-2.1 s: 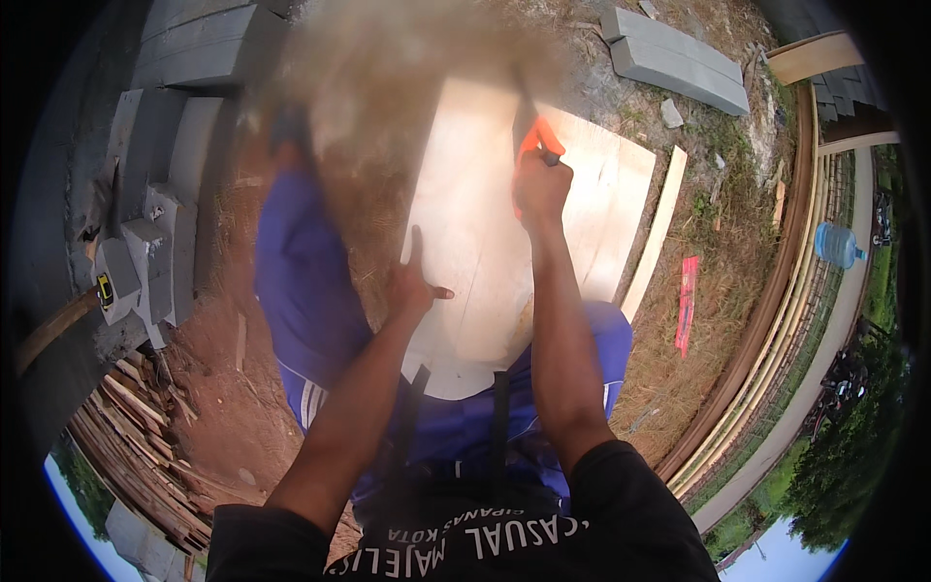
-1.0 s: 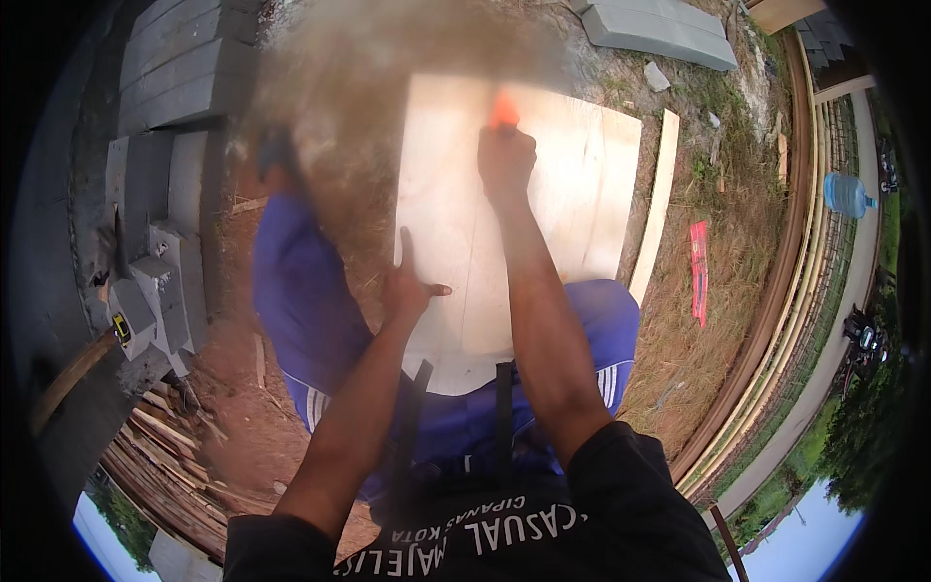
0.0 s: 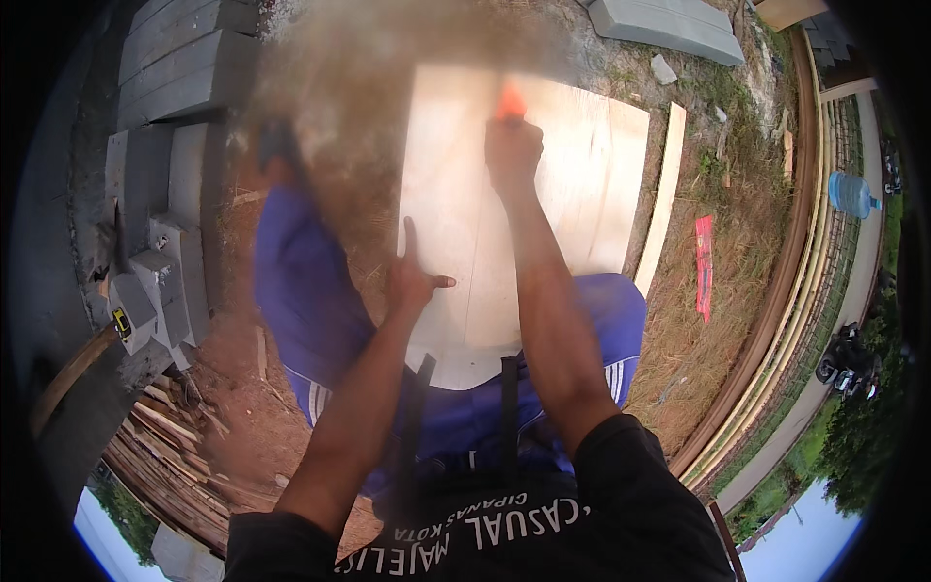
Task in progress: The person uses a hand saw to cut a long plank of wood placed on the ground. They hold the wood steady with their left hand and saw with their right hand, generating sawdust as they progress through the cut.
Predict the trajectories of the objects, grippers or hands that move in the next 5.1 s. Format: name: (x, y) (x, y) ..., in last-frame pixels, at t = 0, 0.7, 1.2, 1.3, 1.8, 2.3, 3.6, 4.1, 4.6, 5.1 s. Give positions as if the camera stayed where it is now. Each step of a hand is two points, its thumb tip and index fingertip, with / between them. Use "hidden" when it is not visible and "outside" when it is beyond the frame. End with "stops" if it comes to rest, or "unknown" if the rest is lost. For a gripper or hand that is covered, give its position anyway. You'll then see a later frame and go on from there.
hand saw with orange handle: (511, 102) (502, 198) (493, 186) (511, 232) (515, 231) (511, 239) (499, 115) (498, 111) (500, 122) (499, 119)
right hand: (490, 141)/(494, 158) (496, 258)/(495, 278) (494, 248)/(490, 265) (501, 291)/(497, 302) (503, 284)/(499, 301) (502, 293)/(500, 305) (490, 155)/(493, 175) (486, 151)/(490, 171) (498, 158)/(500, 177) (490, 167)/(495, 185)

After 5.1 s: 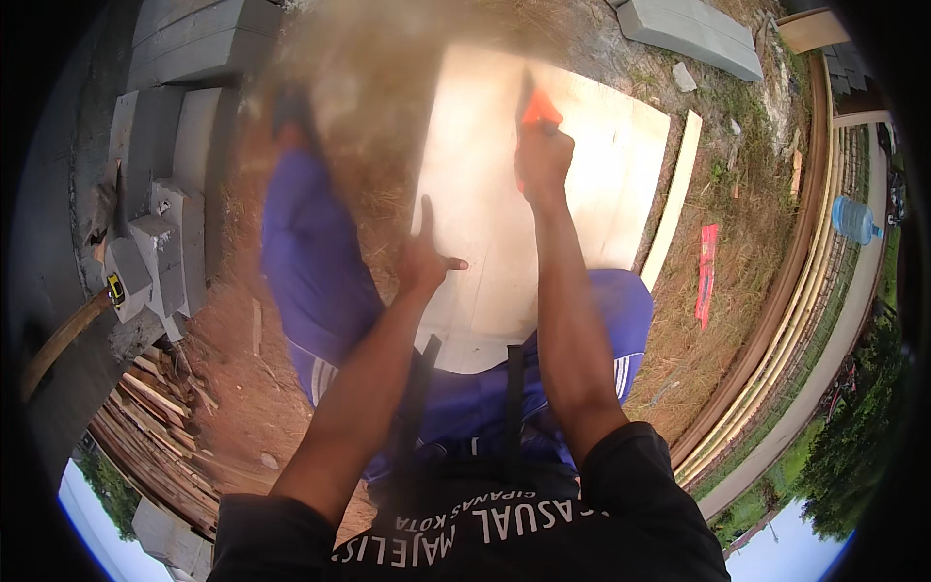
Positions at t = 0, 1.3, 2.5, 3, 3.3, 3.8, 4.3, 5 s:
hand saw with orange handle: (535, 106) (529, 224) (538, 113) (539, 112) (530, 231) (533, 246) (536, 258) (525, 126)
right hand: (521, 152)/(525, 171) (523, 287)/(518, 273) (518, 167)/(522, 185) (528, 142)/(530, 158) (521, 277)/(519, 259) (526, 311)/(531, 280) (531, 323)/(538, 285) (522, 158)/(527, 176)

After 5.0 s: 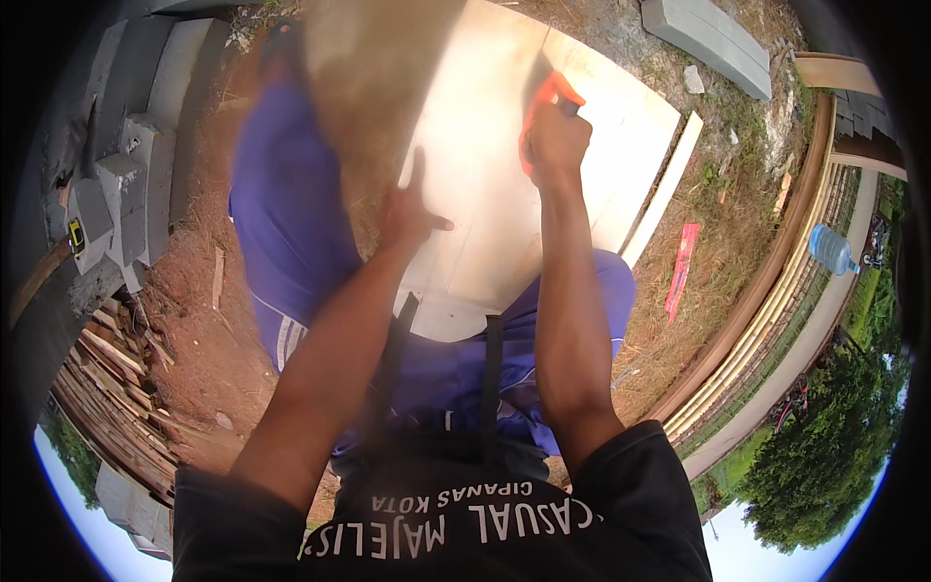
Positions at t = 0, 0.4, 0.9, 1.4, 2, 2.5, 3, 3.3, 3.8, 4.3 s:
hand saw with orange handle: (548, 90) (541, 148) (540, 155) (537, 155) (548, 94) (552, 94) (547, 90) (518, 228) (517, 236) (516, 226)
right hand: (539, 121)/(541, 141) (543, 192)/(533, 183) (539, 206)/(533, 185) (535, 202)/(527, 187) (527, 117)/(526, 137) (522, 128)/(521, 147) (526, 112)/(528, 131) (502, 276)/(497, 277) (500, 302)/(497, 299) (496, 295)/(500, 278)

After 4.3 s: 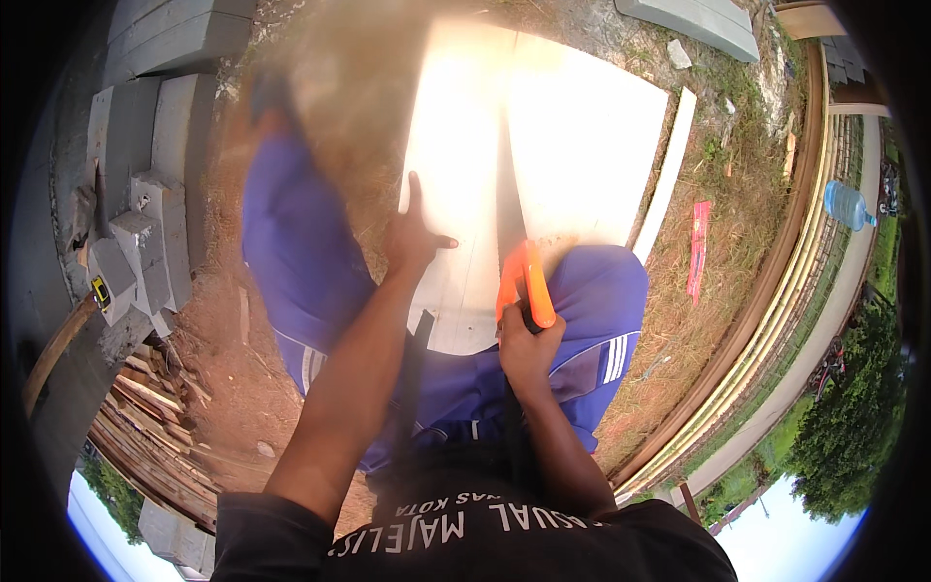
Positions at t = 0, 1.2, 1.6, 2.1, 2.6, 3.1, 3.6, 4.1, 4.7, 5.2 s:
hand saw with orange handle: (515, 236) (524, 116) (515, 127) (519, 118) (516, 124) (518, 123) (517, 121) (513, 128) (509, 160) (511, 174)
right hand: (504, 305)/(506, 288) (513, 154)/(514, 173) (504, 164)/(508, 183) (513, 151)/(515, 170) (505, 158)/(511, 177) (508, 158)/(510, 175) (509, 162)/(510, 180) (502, 159)/(505, 179) (502, 204)/(504, 222) (505, 223)/(507, 238)

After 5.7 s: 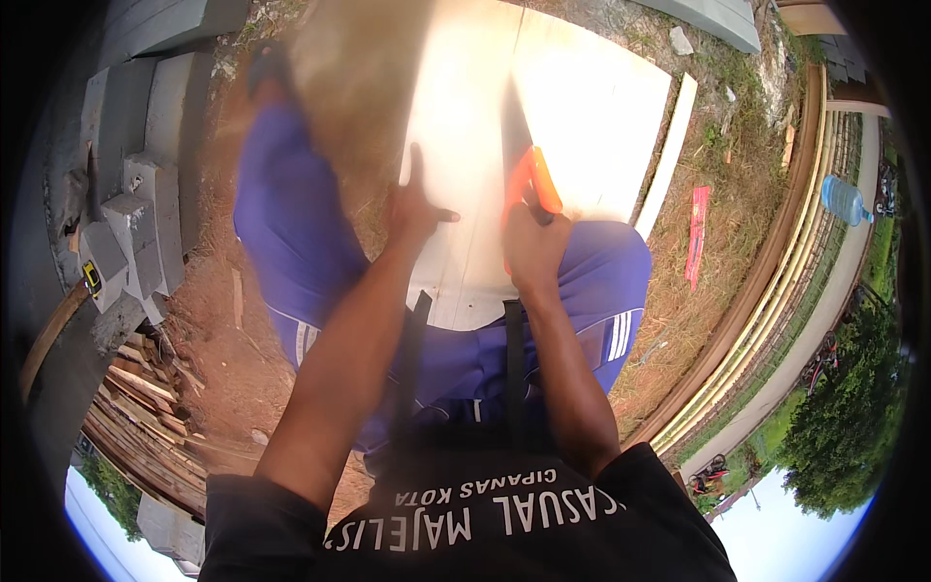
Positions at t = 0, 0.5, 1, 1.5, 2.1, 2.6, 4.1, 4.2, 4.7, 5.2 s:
hand saw with orange handle: (524, 154) (525, 158) (525, 160) (524, 182) (538, 258) (539, 259) (540, 246) (529, 155) (530, 134) (531, 137)
right hand: (516, 204)/(515, 209) (517, 213)/(511, 216) (522, 211)/(515, 214) (521, 237)/(516, 230) (530, 326)/(538, 288) (533, 321)/(536, 289) (534, 316)/(529, 295) (523, 199)/(522, 217) (518, 170)/(518, 188) (520, 172)/(518, 187)

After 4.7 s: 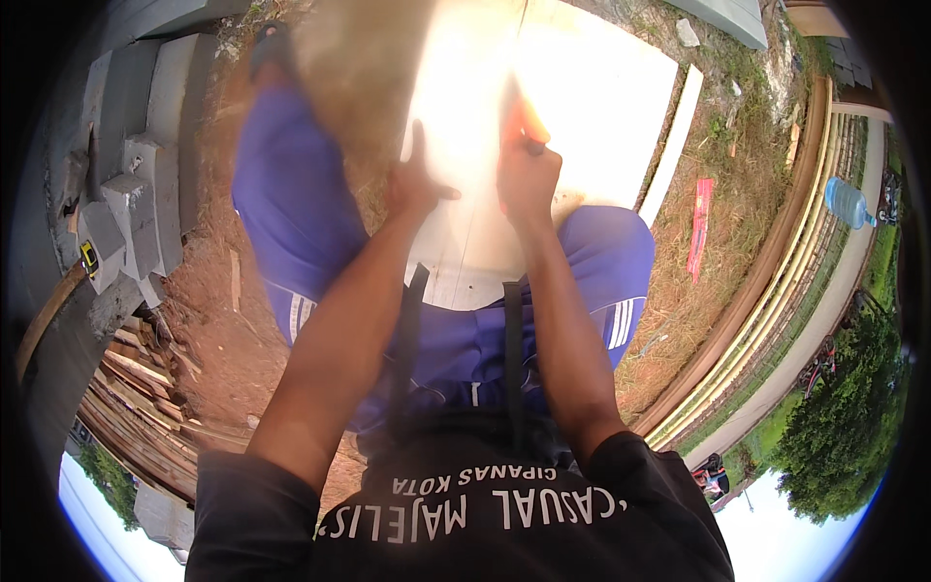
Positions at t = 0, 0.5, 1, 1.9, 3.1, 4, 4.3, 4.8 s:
hand saw with orange handle: (521, 112) (522, 115) (519, 117) (508, 157) (513, 192) (512, 149) (507, 192) (502, 119)
right hand: (509, 148)/(510, 166) (511, 150)/(510, 165) (506, 149)/(507, 169) (498, 203)/(498, 218) (507, 250)/(500, 249) (505, 203)/(503, 214) (501, 241)/(498, 246) (487, 147)/(486, 152)

